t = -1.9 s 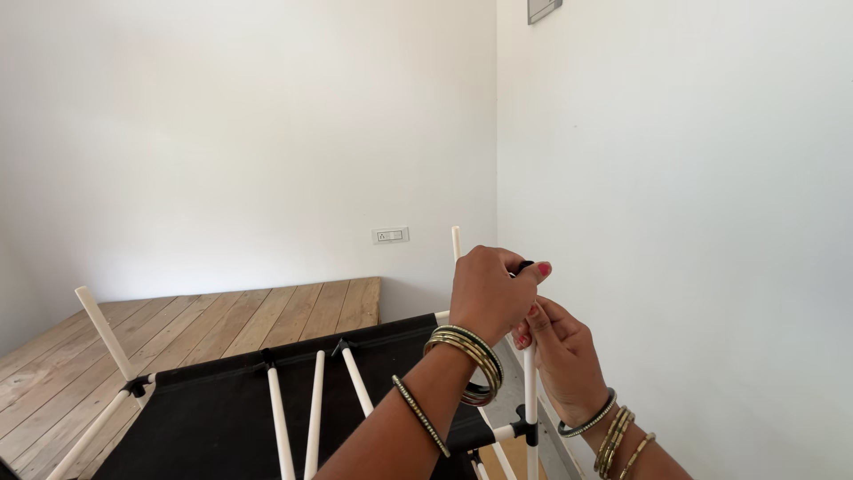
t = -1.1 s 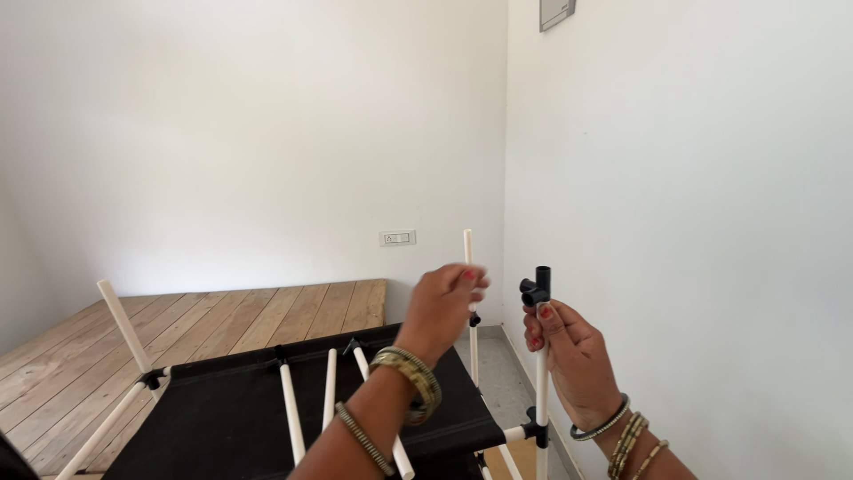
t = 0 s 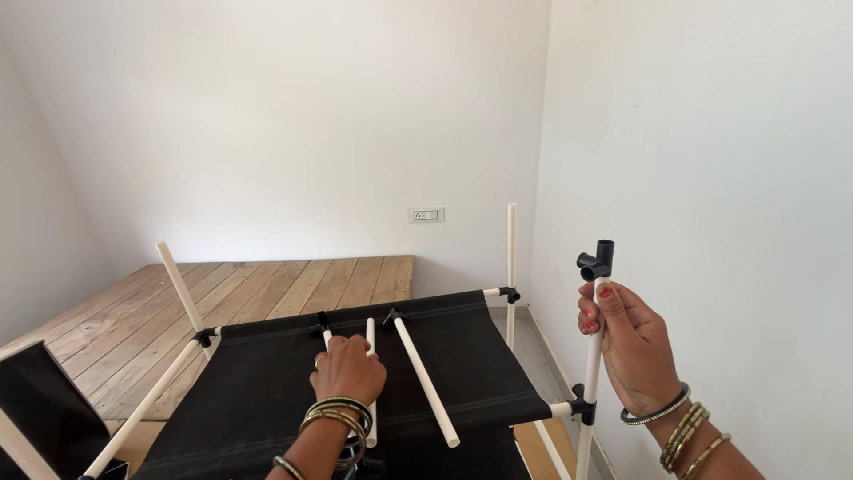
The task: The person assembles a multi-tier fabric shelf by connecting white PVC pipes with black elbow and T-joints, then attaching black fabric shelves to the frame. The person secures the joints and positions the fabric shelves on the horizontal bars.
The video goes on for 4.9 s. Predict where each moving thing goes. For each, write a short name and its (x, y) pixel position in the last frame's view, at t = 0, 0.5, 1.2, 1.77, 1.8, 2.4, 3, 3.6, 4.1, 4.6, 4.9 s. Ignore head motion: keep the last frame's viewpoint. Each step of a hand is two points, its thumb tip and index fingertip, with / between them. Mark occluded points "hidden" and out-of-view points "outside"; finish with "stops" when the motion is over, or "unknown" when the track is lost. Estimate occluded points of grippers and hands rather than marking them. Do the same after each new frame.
black plastic pipe connector: (598, 261) (598, 261) (598, 261) (598, 261) (598, 261) (598, 261) (599, 234) (612, 258) (501, 243) (461, 300) (441, 329)
black plastic pipe connector: (393, 316) (393, 316) (428, 263) (447, 292) (448, 298) (442, 307) stops
short white PVC pipe: (424, 377) (424, 377) (438, 344) (462, 363) (464, 367) (445, 377) stops
left hand: (372, 360)/(366, 350) (429, 357)/(409, 375) (449, 321)/(438, 339) (475, 354)/(459, 365) (475, 357)/(458, 368) (567, 247)/(553, 234) (600, 251)/(583, 281) (623, 277)/(572, 262) (513, 243)/(477, 260) (424, 348)/(404, 351) (449, 362)/(426, 374)
right hand: (607, 287)/(578, 293) (606, 287)/(578, 296) (616, 286)/(587, 291) (615, 268)/(590, 259) (613, 267)/(589, 258) (607, 271)/(571, 282) (571, 295)/(568, 300) (580, 284)/(567, 301) (578, 276)/(554, 285) stops

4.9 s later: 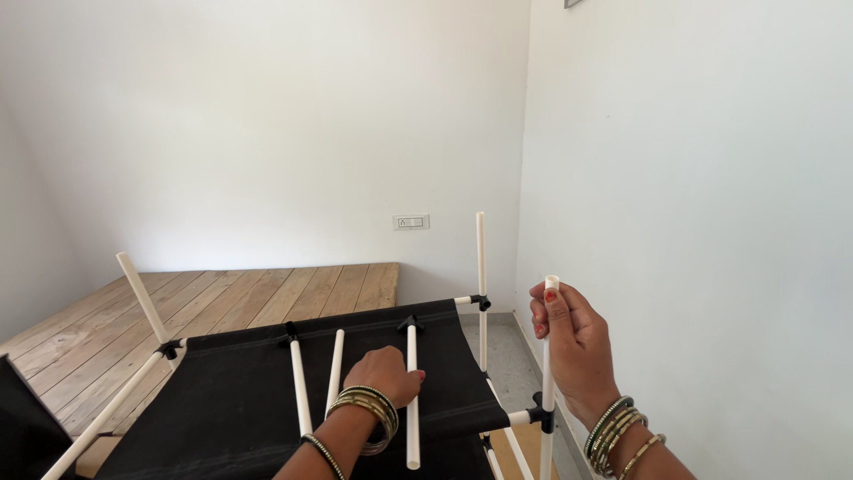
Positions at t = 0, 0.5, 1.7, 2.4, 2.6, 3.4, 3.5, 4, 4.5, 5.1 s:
black plastic pipe connector: (408, 341) (379, 385) (523, 265) (541, 247) (540, 248) (485, 285) (468, 291) (386, 346) (388, 353) (390, 361)
left hand: (421, 374)/(397, 387) (381, 382)/(377, 378) (544, 248)/(502, 280) (566, 258)/(512, 273) (560, 265)/(513, 277) (488, 263)/(476, 278) (465, 268)/(464, 283) (383, 344)/(383, 345) (397, 361)/(393, 368) (386, 372)/(388, 356)
right hand: (549, 289)/(525, 299) (552, 295)/(532, 303) (535, 296)/(514, 302) (530, 296)/(508, 298) (532, 298)/(508, 298) (534, 299)/(512, 306) (534, 301)/(513, 307) (548, 297)/(535, 280) (427, 354)/(437, 335) (404, 370)/(421, 366)

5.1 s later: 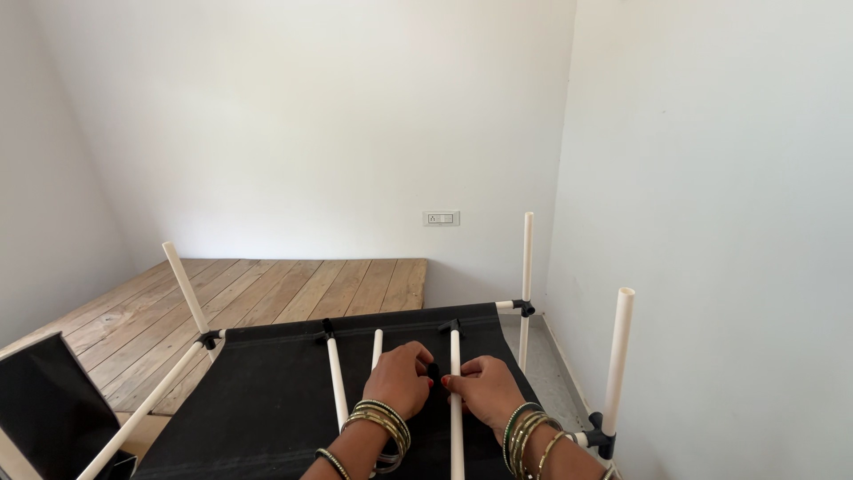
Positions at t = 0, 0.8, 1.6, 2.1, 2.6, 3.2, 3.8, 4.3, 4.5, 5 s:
black plastic pipe connector: (453, 327) (421, 306) (395, 320) (377, 337) (407, 348) (442, 350) (457, 335) (516, 291) (560, 275) (593, 270)
short white PVC pipe: (456, 400) (480, 392) (495, 387) (499, 374) (491, 373) (478, 393) (501, 387) (604, 311) (666, 293) (711, 306)
left hand: (425, 380)/(427, 363) (421, 304)/(409, 297) (404, 322)/(390, 337) (385, 319)/(378, 351) (399, 328)/(418, 332) (436, 331)/(442, 347) (466, 347)/(462, 334) (523, 308)/(516, 294) (568, 291)/(559, 274) (591, 283)/(585, 266)
right hand: (444, 379)/(459, 375) (467, 370)/(455, 369) (454, 379)/(464, 365) (460, 367)/(467, 354) (476, 343)/(467, 346) (448, 360)/(451, 347) (472, 333)/(468, 338) (547, 269)/(531, 264) (601, 249)/(580, 244) (625, 264)/(616, 236)

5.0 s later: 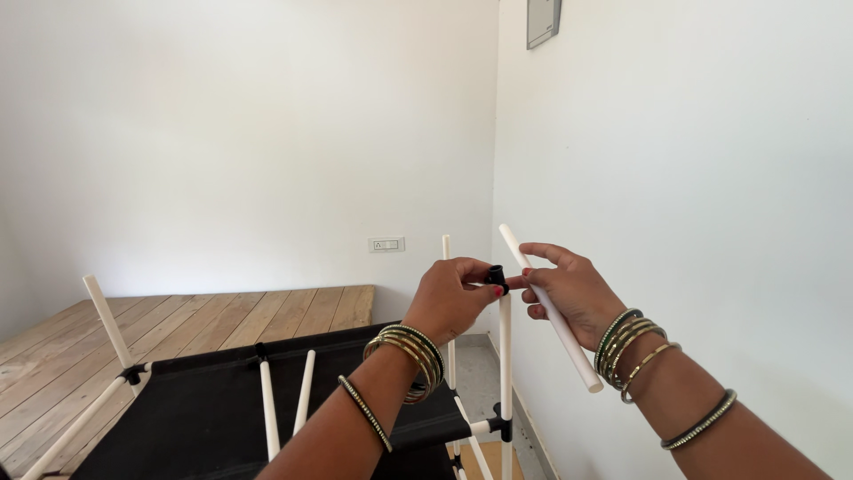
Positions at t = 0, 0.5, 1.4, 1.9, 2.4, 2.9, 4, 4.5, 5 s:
black plastic pipe connector: (496, 279) (489, 278) (490, 285) (493, 285) (493, 286) (493, 287) (496, 290) (503, 293) (510, 294)
short white PVC pipe: (545, 301) (532, 307) (528, 308) (529, 309) (529, 310) (524, 315) (536, 316) (526, 315) (529, 322)
left hand: (497, 291)/(495, 276) (491, 291)/(484, 264) (485, 297)/(495, 269) (496, 295)/(503, 269) (488, 297)/(501, 272) (484, 302)/(501, 274) (458, 293)/(465, 262) (489, 288)/(490, 296) (495, 285)/(499, 292)
right hand: (526, 273)/(521, 248) (513, 277)/(504, 255) (505, 279)/(495, 269) (508, 279)/(496, 269) (507, 280)/(496, 272) (507, 280)/(491, 287) (510, 276)/(500, 294) (500, 277)/(495, 301) (509, 289)/(489, 305)

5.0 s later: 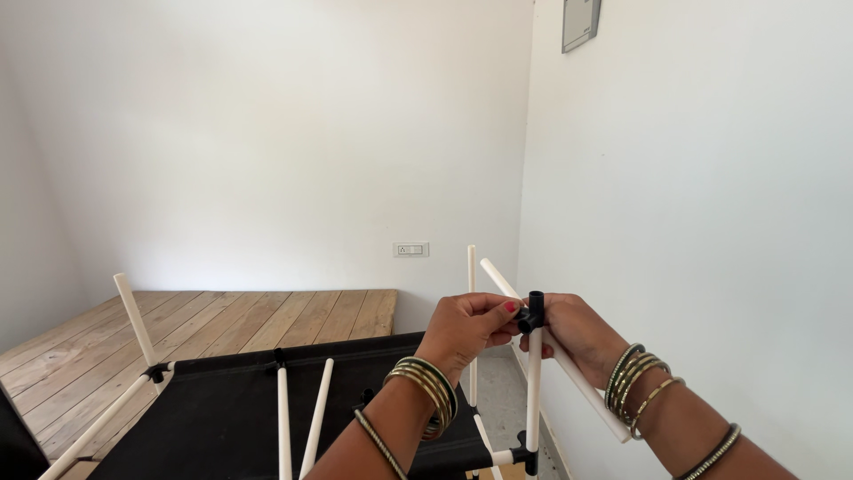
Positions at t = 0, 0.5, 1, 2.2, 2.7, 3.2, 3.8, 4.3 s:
black plastic pipe connector: (532, 312) (526, 304) (527, 305) (508, 301) stops
short white PVC pipe: (552, 341) (552, 385) (560, 396) (498, 292) (482, 280) (476, 260) (493, 265) (482, 260)
left hand: (516, 302)/(520, 308) (547, 322)/(524, 345) (534, 321)/(530, 324) (504, 293)/(505, 313) (502, 280)/(503, 300) (494, 261)/(497, 276) (513, 269)/(509, 285) (511, 266)/(513, 285)
right hand: (531, 306)/(510, 321) (525, 334)/(499, 344) (514, 333)/(513, 347) (491, 272)/(486, 283) (515, 266)/(505, 274) (538, 301)/(520, 314) (542, 306)/(535, 339) (543, 308)/(535, 339)

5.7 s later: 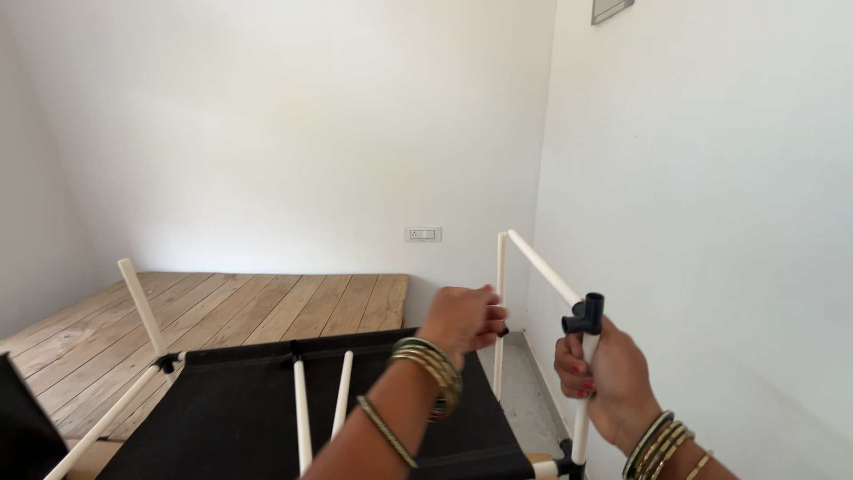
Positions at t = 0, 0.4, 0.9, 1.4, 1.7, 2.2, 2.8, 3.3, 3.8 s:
black plastic pipe connector: (380, 405) (380, 405) (404, 397) (442, 367) (468, 300) (485, 255) (486, 227) (502, 220) (504, 229)
left hand: (492, 289)/(501, 302) (390, 340)/(398, 350) (412, 406)/(410, 392) (453, 359)/(435, 355) (475, 297)/(456, 300) (486, 255)/(483, 251) (485, 233)/(485, 226) (498, 219)/(502, 224) (497, 229)/(510, 227)
right hand: (586, 321)/(581, 348) (595, 322)/(586, 353) (628, 307)/(588, 323) (609, 274)/(598, 290) (569, 251)/(558, 265) (533, 241)/(527, 253) (537, 241)/(530, 246) (534, 248)/(529, 252) (532, 255)/(527, 257)

